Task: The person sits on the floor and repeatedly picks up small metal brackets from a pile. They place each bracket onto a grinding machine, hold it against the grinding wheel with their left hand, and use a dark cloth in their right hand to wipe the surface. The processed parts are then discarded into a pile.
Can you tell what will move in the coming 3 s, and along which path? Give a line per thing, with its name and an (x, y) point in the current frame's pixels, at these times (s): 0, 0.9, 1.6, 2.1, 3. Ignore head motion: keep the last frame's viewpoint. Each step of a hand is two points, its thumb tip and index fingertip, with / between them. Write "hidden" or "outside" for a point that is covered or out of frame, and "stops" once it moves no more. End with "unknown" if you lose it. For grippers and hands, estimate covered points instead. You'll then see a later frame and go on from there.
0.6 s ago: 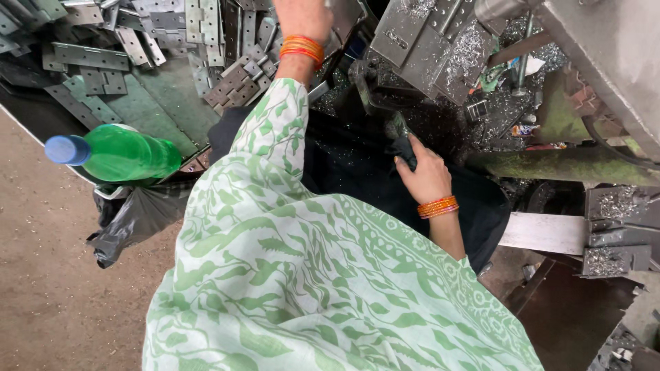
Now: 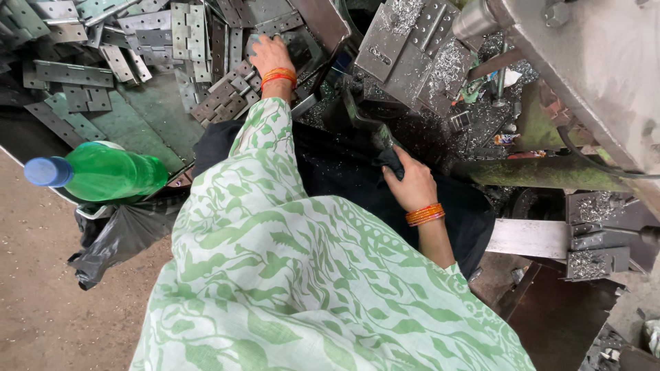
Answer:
metal hinge: (256, 43) (414, 65) (412, 58) (420, 56) (419, 45)
dark cloth: (390, 162) (394, 163) (389, 165) (373, 186) (387, 173)
bent metal machine lever: (376, 130) (391, 140) (390, 138) (378, 154) (387, 142)
left hand: (277, 50)/(277, 44) (401, 113)/(417, 93) (398, 82)/(398, 73) (399, 81)/(400, 72) (401, 75)/(403, 63)
right hand: (384, 169)/(394, 145) (385, 165)/(395, 143) (382, 173)/(399, 143) (364, 191)/(387, 162) (379, 181)/(399, 150)

